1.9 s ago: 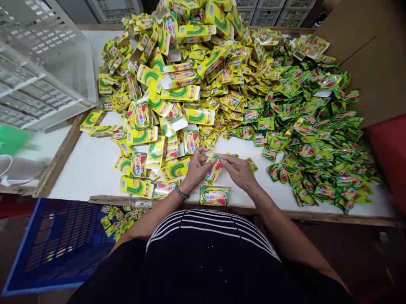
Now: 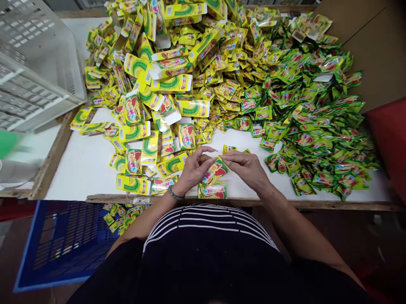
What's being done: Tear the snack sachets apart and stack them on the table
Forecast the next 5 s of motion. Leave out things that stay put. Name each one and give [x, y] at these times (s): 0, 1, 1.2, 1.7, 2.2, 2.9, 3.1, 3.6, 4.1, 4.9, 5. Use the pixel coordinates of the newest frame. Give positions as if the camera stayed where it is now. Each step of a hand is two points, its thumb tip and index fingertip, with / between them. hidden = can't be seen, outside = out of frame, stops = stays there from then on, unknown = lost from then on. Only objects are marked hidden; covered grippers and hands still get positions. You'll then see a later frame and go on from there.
yellow-green snack box: [215, 171] [214, 191] stops
yellow-green snack box: [172, 165] [172, 165] [177, 163] [186, 163] [198, 157] [211, 160] [210, 166] [211, 161] [212, 162] [211, 161] [212, 159]
green snack sachet: hidden [252, 154] [239, 149] [232, 154] [233, 151] [233, 148] [225, 152] [226, 146] [226, 149] hidden hidden
small yellow sachet: [230, 150] [230, 150] [230, 150] [222, 158] [225, 155] [230, 151] [221, 155] [221, 150] [221, 151] hidden hidden
left hand: [219, 160]/[215, 153] [208, 160]/[204, 158] [185, 165]/[180, 154] [189, 170]/[190, 149] [205, 168]/[202, 155] [205, 164]/[202, 155] [215, 168]/[214, 157] [217, 161]/[215, 152] [219, 161]/[217, 152] [215, 150]/[213, 144] [212, 148]/[210, 141]
right hand: [221, 162]/[217, 160] [242, 152]/[257, 155] [235, 152]/[241, 151] [229, 153]/[233, 154] unknown

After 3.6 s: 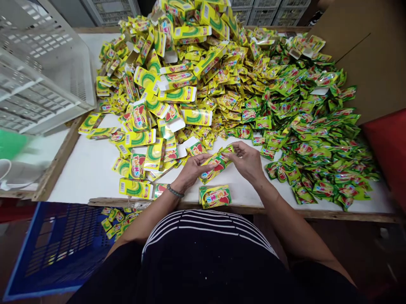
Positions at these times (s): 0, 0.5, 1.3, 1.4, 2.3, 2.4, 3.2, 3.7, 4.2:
yellow-green snack box: [213, 167] [213, 168] [212, 167] [213, 164] [209, 169] [212, 167] [211, 170] [221, 179] [218, 179]
green snack sachet: hidden hidden hidden hidden hidden hidden hidden [265, 150] [230, 148]
left hand: [218, 167]/[216, 158] [220, 167]/[218, 158] [216, 157]/[214, 150] [214, 154]/[212, 147] [214, 158]/[206, 152] [215, 160]/[207, 153] [218, 160]/[211, 151] [227, 173]/[228, 176] [206, 152]/[192, 154]
right hand: [224, 151]/[227, 149] [224, 159]/[226, 149] [223, 157]/[224, 142] [225, 155]/[227, 143] [215, 159]/[212, 156] [217, 156]/[215, 154] [217, 166]/[212, 152] [260, 151]/[262, 145] [235, 147]/[234, 144]

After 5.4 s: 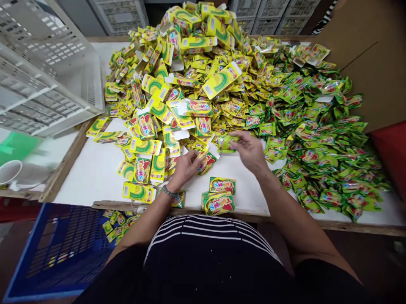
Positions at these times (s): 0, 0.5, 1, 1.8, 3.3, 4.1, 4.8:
yellow-green snack box: [207, 160] [201, 167] [196, 167] [209, 169] [214, 165] [216, 175] [215, 176]
green snack sachet: [228, 144] [213, 151] hidden hidden hidden hidden hidden
left hand: [205, 158]/[201, 160] [204, 161]/[199, 156] [201, 163]/[193, 158] [217, 167]/[212, 158] [214, 158]/[210, 151] [221, 167]/[211, 158] [220, 167]/[215, 160]
right hand: [230, 144]/[226, 137] [212, 148]/[213, 143] [218, 159]/[228, 161] [220, 157]/[223, 161] [221, 163]/[222, 157] [221, 165]/[221, 164] [226, 171]/[220, 168]

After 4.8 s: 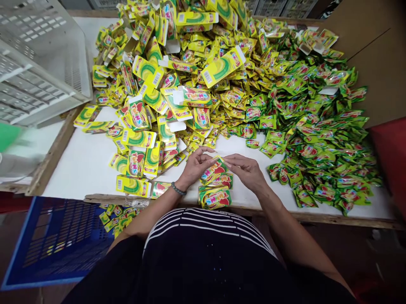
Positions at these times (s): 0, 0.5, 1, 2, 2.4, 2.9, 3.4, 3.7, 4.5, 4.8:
yellow-green snack box: [213, 170] [220, 176] stops
yellow-green snack box: [202, 118] [202, 118] [202, 118] [202, 118] [202, 118] [202, 118] [202, 118] [202, 118] [202, 118] [218, 145]
green snack sachet: [252, 144] [252, 144] [244, 148] [230, 146] [231, 154] [228, 154] [223, 160] [225, 162] [240, 158] [247, 133]
small yellow sachet: hidden hidden hidden hidden [194, 159] [195, 154] [216, 163] [216, 167] [225, 160] [234, 132]
left hand: [218, 161]/[213, 153] [229, 170]/[230, 168] [214, 152]/[216, 146] [228, 153]/[220, 151] [193, 158]/[188, 156] [197, 152]/[193, 155] [222, 160]/[215, 158] [222, 160]/[215, 158] [225, 152]/[214, 146] [216, 147]/[209, 143]
right hand: [225, 165]/[219, 162] [244, 148]/[238, 148] [243, 153]/[241, 147] [225, 150]/[229, 149] [226, 157]/[228, 154] [220, 159]/[221, 154] [221, 167]/[219, 161] [225, 167]/[222, 159] [232, 157]/[232, 153] [241, 131]/[239, 128]

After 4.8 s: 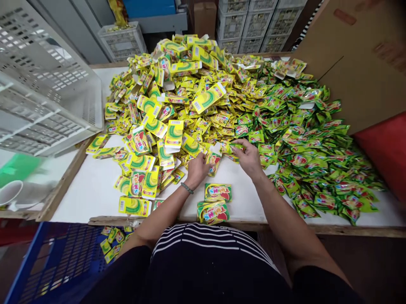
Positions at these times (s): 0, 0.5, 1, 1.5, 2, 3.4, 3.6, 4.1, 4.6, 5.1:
yellow-green snack box: [213, 161] [213, 169] [209, 172] [209, 167] [211, 172] [220, 188] stops
yellow-green snack box: [229, 152] [229, 152] [229, 152] [229, 152] [229, 152] [245, 162] [236, 157] [208, 162] [210, 165] [212, 166]
green snack sachet: [235, 149] [221, 153] [217, 161] hidden hidden hidden hidden hidden hidden hidden
small yellow sachet: [226, 149] [217, 156] hidden hidden hidden hidden hidden hidden hidden hidden
left hand: [213, 163]/[206, 160] [217, 167]/[212, 162] [216, 168]/[211, 163] [210, 161]/[205, 155] [215, 165]/[208, 158] [232, 185]/[231, 186] [226, 169]/[224, 169] [211, 158]/[206, 152] [213, 163]/[209, 159] [214, 164]/[213, 159]
right hand: [232, 147]/[231, 144] [218, 157]/[215, 151] [220, 164]/[217, 148] [221, 159]/[221, 153] [217, 165]/[216, 159] [242, 167]/[247, 155] [229, 166]/[238, 152] [239, 149]/[236, 140] [244, 148]/[239, 147] [233, 153]/[234, 147]

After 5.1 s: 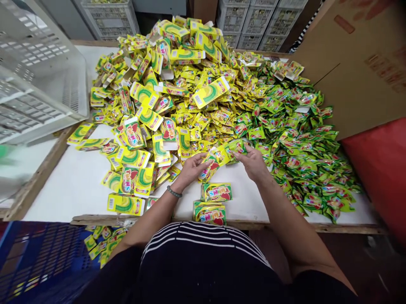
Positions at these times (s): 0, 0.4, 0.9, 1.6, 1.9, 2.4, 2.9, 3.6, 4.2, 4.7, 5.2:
yellow-green snack box: [210, 165] [207, 167] [213, 166] [209, 170] [208, 168] [209, 172] [208, 167] [210, 171] [209, 174] [209, 179] [225, 198]
green snack sachet: [238, 147] [235, 148] [230, 151] [222, 156] [220, 154] hidden hidden hidden hidden hidden hidden
small yellow sachet: [224, 154] [221, 153] [222, 153] [215, 158] hidden hidden hidden hidden hidden hidden hidden
left hand: [214, 163]/[211, 157] [211, 162]/[210, 158] [214, 165]/[210, 159] [213, 165]/[210, 161] [214, 166]/[212, 157] [215, 168]/[214, 158] [206, 158]/[203, 149] [213, 165]/[205, 155] [213, 164]/[209, 156] [220, 165]/[214, 155] [235, 191]/[237, 190]
right hand: [233, 153]/[234, 146] [229, 154]/[230, 150] [224, 152]/[225, 157] [215, 160]/[222, 164] [217, 155]/[220, 156] [212, 162]/[210, 170] [215, 162]/[210, 163] [213, 160]/[213, 160] [218, 166]/[210, 165] [214, 173]/[210, 160] [236, 182]/[226, 188]

